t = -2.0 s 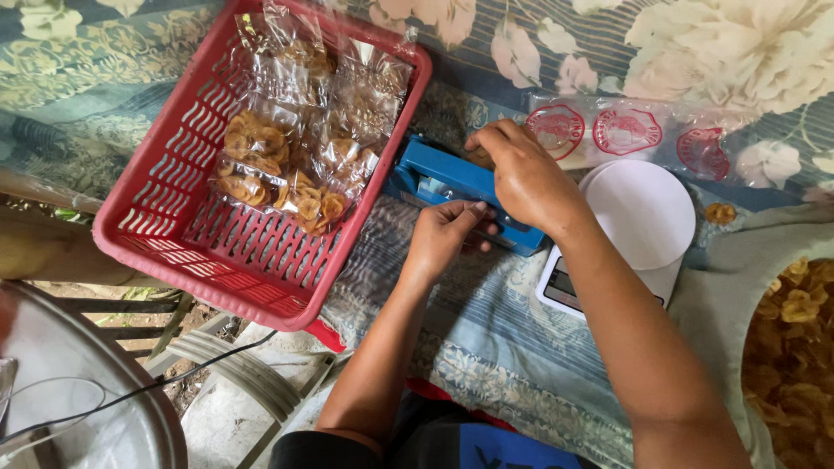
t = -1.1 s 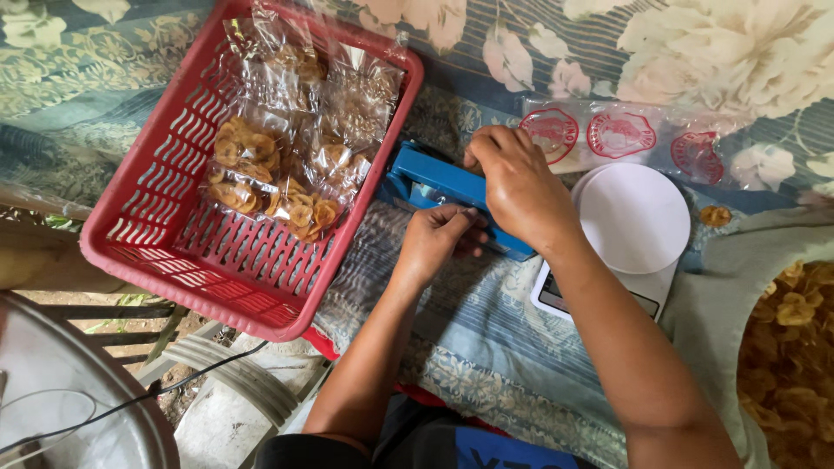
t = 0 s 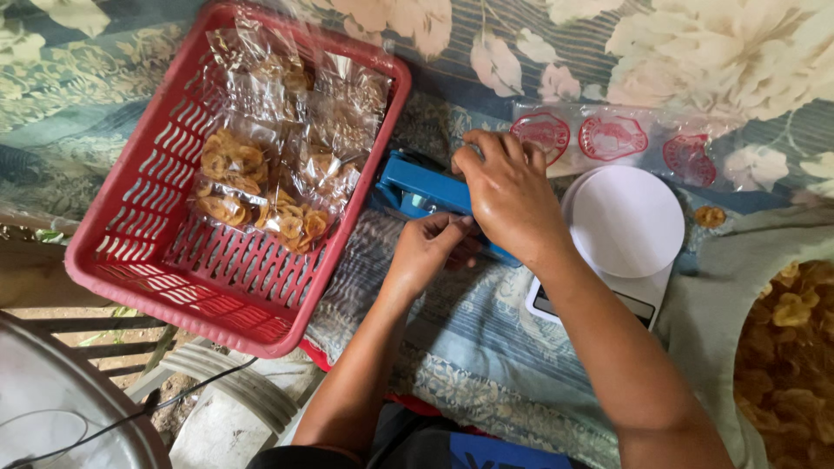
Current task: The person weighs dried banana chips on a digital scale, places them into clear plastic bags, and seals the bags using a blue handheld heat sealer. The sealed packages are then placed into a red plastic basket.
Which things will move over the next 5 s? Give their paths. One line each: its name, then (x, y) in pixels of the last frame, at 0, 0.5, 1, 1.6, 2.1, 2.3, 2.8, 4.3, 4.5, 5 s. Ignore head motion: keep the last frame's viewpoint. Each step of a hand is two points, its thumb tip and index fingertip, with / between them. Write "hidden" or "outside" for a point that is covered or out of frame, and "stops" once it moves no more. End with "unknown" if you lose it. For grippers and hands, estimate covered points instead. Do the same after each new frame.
blue heat sealer: (450, 202) (449, 205) (453, 206) (474, 206) stops
clear bag filled with banana chips: (448, 159) (446, 161) (450, 149) (462, 140) (470, 192) (493, 199) (630, 191) (609, 240) (609, 240) (612, 246)
left hand: (464, 219)/(473, 235) (464, 220)/(473, 236) (465, 211)/(475, 226) (469, 215)/(478, 228) (476, 208)/(491, 214) (489, 206)/(507, 211) (633, 271)/(629, 219) (642, 245)/(644, 226) (642, 240)/(644, 224) (642, 248)/(647, 236)
right hand: (473, 180)/(462, 166) (473, 180)/(462, 165) (481, 173)/(465, 159) (475, 134)/(454, 118) (569, 196)/(557, 157) (519, 253)/(529, 189) (735, 192)/(704, 186) (669, 254)/(648, 237) stops

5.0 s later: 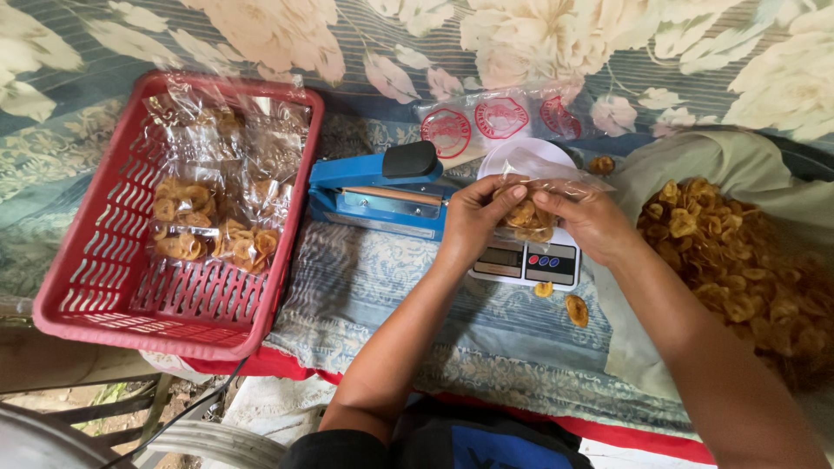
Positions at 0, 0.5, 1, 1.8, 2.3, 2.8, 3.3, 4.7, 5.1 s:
clear bag filled with banana chips: (530, 211) (528, 209) (262, 186) (240, 230) (252, 233) (228, 265) stops
clear plastic bag: hidden hidden hidden hidden hidden (529, 110) (541, 97) (545, 84) (689, 39)
pack of plastic bags with red logos: (502, 119) (502, 119) (502, 119) (502, 119) (502, 119) (502, 119) (482, 112) (496, 110) (483, 120)
left hand: (518, 192)/(523, 183) (503, 197)/(512, 194) (194, 167)/(199, 157) (196, 202)/(184, 196) (184, 170)/(171, 155) (518, 149)/(513, 125) (525, 113)/(519, 110) (518, 132)/(487, 84) (514, 116)/(514, 70)
right hand: (542, 195)/(529, 189) (550, 180)/(532, 183) (265, 191)/(257, 179) (249, 213)/(216, 190) (249, 213)/(236, 189) (558, 93)/(560, 89) (539, 114)/(540, 114) (549, 97)/(551, 92) (677, 56)/(667, 53)

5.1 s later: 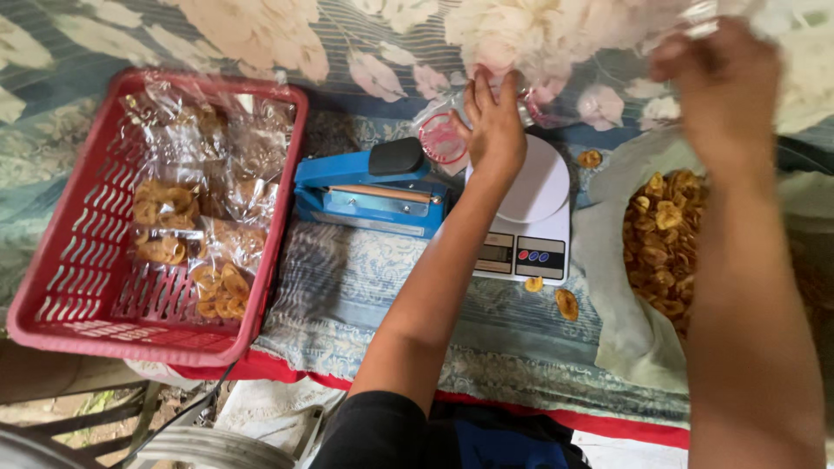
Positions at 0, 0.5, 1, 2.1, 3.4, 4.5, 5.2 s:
clear plastic bag: (691, 33) (612, 101) (628, 197) (613, 170) (642, 159) (610, 165) (614, 166)
pack of plastic bags with red logos: (480, 117) (500, 105) stops
banana chip: hidden hidden hidden hidden hidden (665, 214) (629, 158)
left hand: (511, 112)/(510, 65) (570, 89)/(578, 84) (646, 136)/(646, 131) (621, 147)/(595, 134) (643, 132)/(644, 122) (614, 128)/(590, 132) (618, 133)/(598, 139)
right hand: (679, 50)/(667, 47) (642, 144)/(649, 128) (647, 147)/(644, 145) (641, 167)/(653, 148) (706, 158)/(689, 153) (674, 222)/(664, 209) (641, 172)/(649, 157)

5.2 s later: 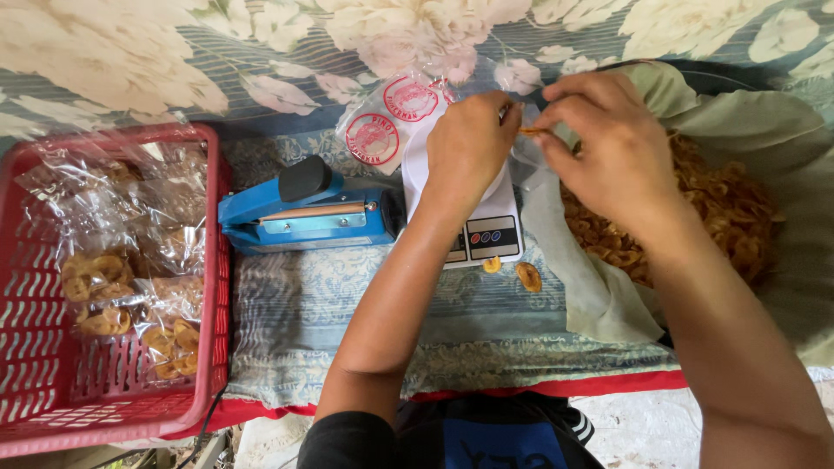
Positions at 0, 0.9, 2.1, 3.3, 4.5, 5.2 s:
clear plastic bag: (524, 141) (547, 118) (547, 134) (533, 130) (530, 130) (502, 143)
banana chip: (532, 132) (551, 121) hidden hidden hidden hidden
banana chip: hidden hidden hidden hidden (600, 193) (518, 130)
left hand: (520, 107)/(505, 116) (544, 90)/(533, 93) (537, 103)/(524, 106) (522, 99)/(514, 97) (524, 101)/(515, 104) (509, 94)/(503, 102)
right hand: (547, 142)/(548, 127) (586, 113)/(573, 99) (675, 259)/(681, 192) (623, 171)/(628, 146) (604, 206)/(599, 189) (519, 146)/(527, 122)

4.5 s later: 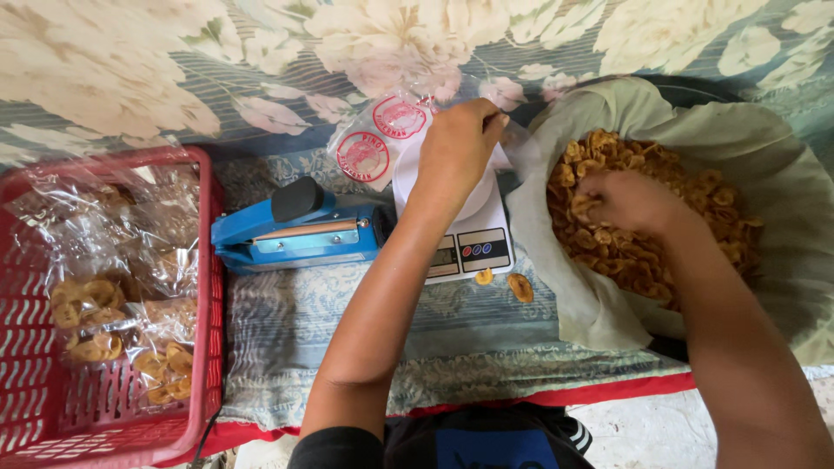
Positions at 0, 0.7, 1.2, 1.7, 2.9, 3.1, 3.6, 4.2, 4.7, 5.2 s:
clear plastic bag: (513, 146) (487, 158) (459, 144) (471, 153) (499, 137) (501, 136) (499, 137) (485, 130) (496, 137) (483, 140)
banana chip: (582, 205) (502, 146) (446, 158) (474, 179) hidden hidden hidden hidden hidden hidden
banana chip: hidden hidden hidden hidden (599, 172) (603, 171) (600, 116) hidden hidden hidden
left hand: (506, 119)/(498, 121) (492, 111)/(486, 119) (457, 102)/(458, 112) (470, 96)/(469, 105) (484, 109)/(481, 114) (486, 111)/(483, 116) (484, 113)/(480, 113) (460, 100)/(464, 110) (482, 105)/(486, 117) (475, 106)/(480, 112)
right hand: (586, 217)/(581, 200) (503, 160)/(510, 138) (487, 161)/(487, 140) (512, 139)/(514, 133) (604, 175)/(600, 160) (609, 169)/(602, 159) (604, 131)/(607, 124) (537, 113)/(529, 94) (621, 181)/(622, 175) (494, 118)/(494, 109)

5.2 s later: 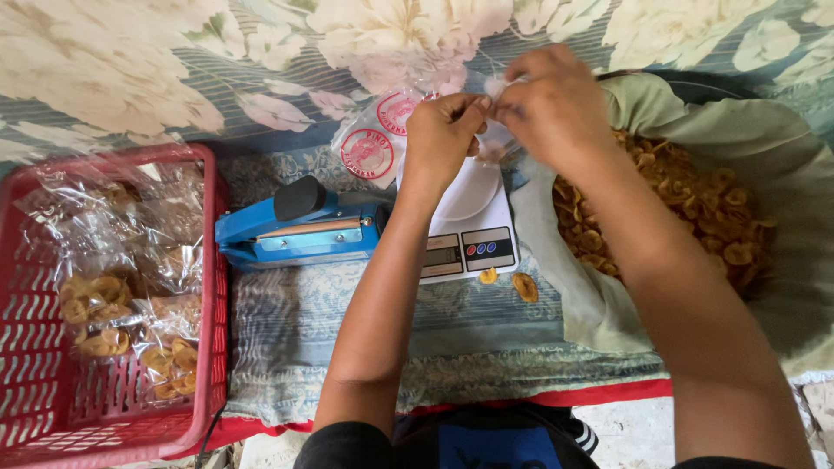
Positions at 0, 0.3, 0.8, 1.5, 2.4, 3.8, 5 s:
clear plastic bag: (491, 135) (487, 116) (505, 118) (508, 123) (488, 117) (487, 132) (492, 128)
banana chip: hidden hidden hidden (589, 140) (501, 123) hidden hidden
left hand: (484, 100)/(489, 107) (460, 94)/(469, 102) (488, 101)/(493, 110) (488, 105)/(493, 114) (455, 92)/(462, 100) (471, 103)/(478, 107) (475, 108)/(480, 114)
right hand: (503, 113)/(503, 103) (526, 98)/(520, 87) (598, 187)/(598, 167) (596, 146)/(592, 143) (501, 99)/(503, 96) (585, 182)/(586, 173) (594, 181)/(600, 176)

